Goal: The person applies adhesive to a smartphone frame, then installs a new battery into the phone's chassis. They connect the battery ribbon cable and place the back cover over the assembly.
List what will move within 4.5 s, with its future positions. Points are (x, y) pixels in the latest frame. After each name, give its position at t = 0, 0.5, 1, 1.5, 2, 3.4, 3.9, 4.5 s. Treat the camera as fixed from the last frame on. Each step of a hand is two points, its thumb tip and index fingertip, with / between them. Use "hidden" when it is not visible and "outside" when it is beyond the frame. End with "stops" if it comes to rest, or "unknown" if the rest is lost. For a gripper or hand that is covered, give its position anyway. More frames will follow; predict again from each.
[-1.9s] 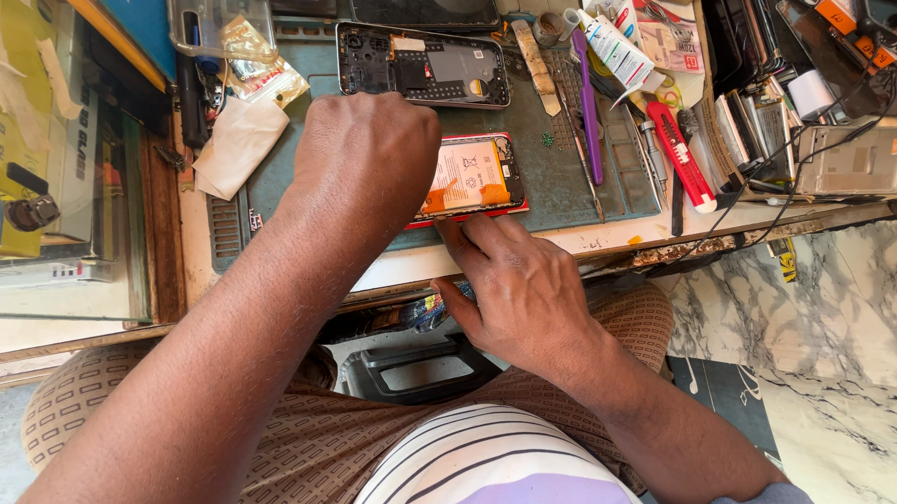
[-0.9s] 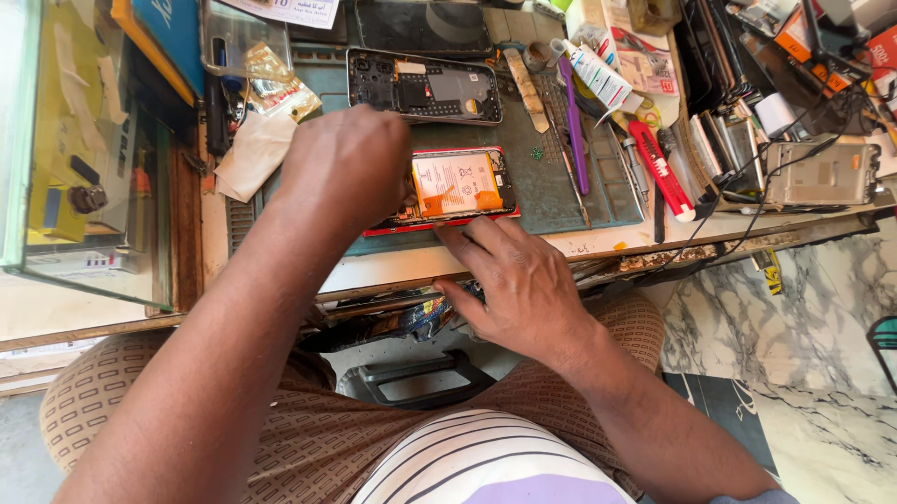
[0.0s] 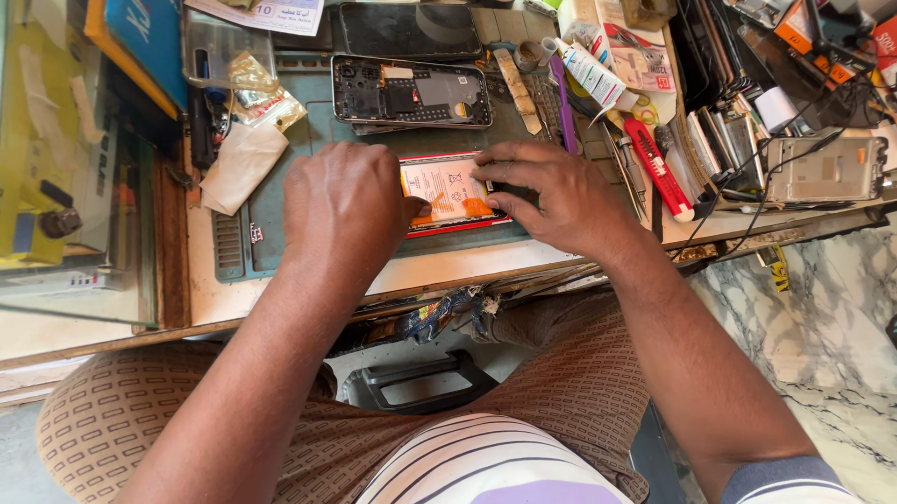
left hand: (422, 207)/(378, 198) (426, 206)/(382, 197) (427, 208)/(383, 199) (430, 212)/(382, 193) (432, 212)/(383, 197) (388, 250)/(361, 170) (375, 254)/(334, 158) (368, 254)/(322, 142)
right hand: (490, 204)/(478, 175) (507, 196)/(484, 182) (489, 217)/(488, 183) (471, 200)/(487, 185) (489, 161)/(485, 154) (496, 242)/(489, 173) (492, 241)/(472, 155) (496, 220)/(467, 160)

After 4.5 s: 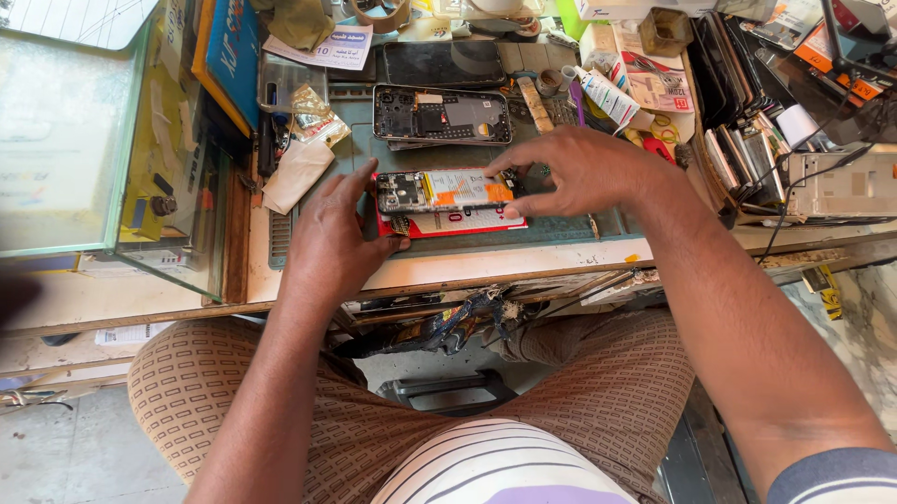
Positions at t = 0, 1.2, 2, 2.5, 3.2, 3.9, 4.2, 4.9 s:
black phone midframe with camera lenses: (442, 115) (442, 115) (442, 110) (447, 106) (447, 182) (444, 219) (452, 233) (486, 261)
left hand: (400, 247)/(367, 153) (397, 245)/(361, 145) (408, 239)/(360, 153) (410, 241)/(364, 158) (353, 194)/(355, 166) (366, 204)/(357, 175) (373, 214)/(370, 187) (403, 243)/(403, 231)
right hand: (510, 219)/(487, 171) (506, 238)/(493, 177) (478, 160)/(456, 80) (478, 149)/(458, 68) (496, 234)/(475, 129) (500, 232)/(494, 164) (537, 223)/(524, 192) (611, 239)/(525, 266)

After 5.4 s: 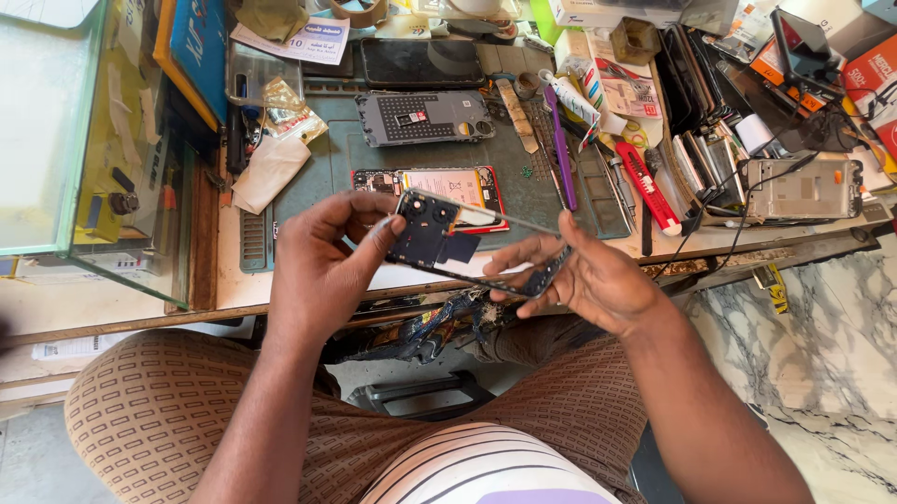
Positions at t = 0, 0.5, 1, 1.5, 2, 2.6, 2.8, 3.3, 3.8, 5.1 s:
black phone midframe with camera lenses: (476, 245) (471, 220) (466, 222) (442, 204) (443, 207) (444, 207) (445, 208) (455, 227) (448, 201) (422, 216)
left hand: (398, 223)/(395, 208) (390, 205)/(385, 192) (381, 203)/(377, 186) (354, 205)/(355, 159) (358, 214)/(358, 177) (350, 219)/(355, 178) (345, 228)/(357, 179) (370, 255)/(374, 219) (373, 230)/(367, 187) (368, 237)/(354, 181)
right hand: (570, 210)/(502, 257) (581, 183)/(508, 233) (575, 189)/(514, 239) (511, 289)/(508, 235) (501, 290)/(505, 247) (506, 290)/(570, 162) (503, 285)/(559, 160) (502, 282)/(498, 189) (503, 251)/(482, 189) (476, 244)/(463, 221)

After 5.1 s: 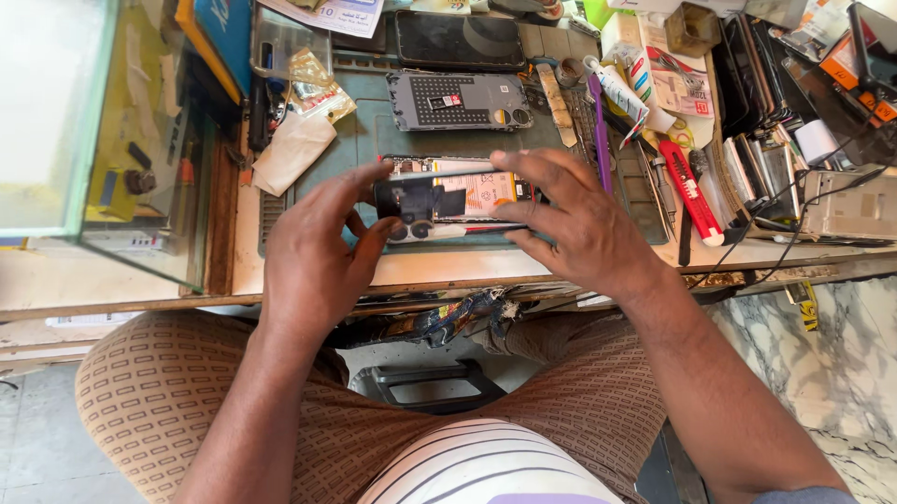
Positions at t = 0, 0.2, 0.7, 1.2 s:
black phone midframe with camera lenses: (457, 204) (456, 214) (485, 241) (483, 240)
left hand: (396, 224)/(387, 161) (393, 230)/(389, 194) (393, 261)/(403, 245) (393, 262)/(404, 248)
right hand: (510, 239)/(500, 213) (508, 250)/(516, 232) (466, 227)/(459, 211) (462, 219)/(459, 211)

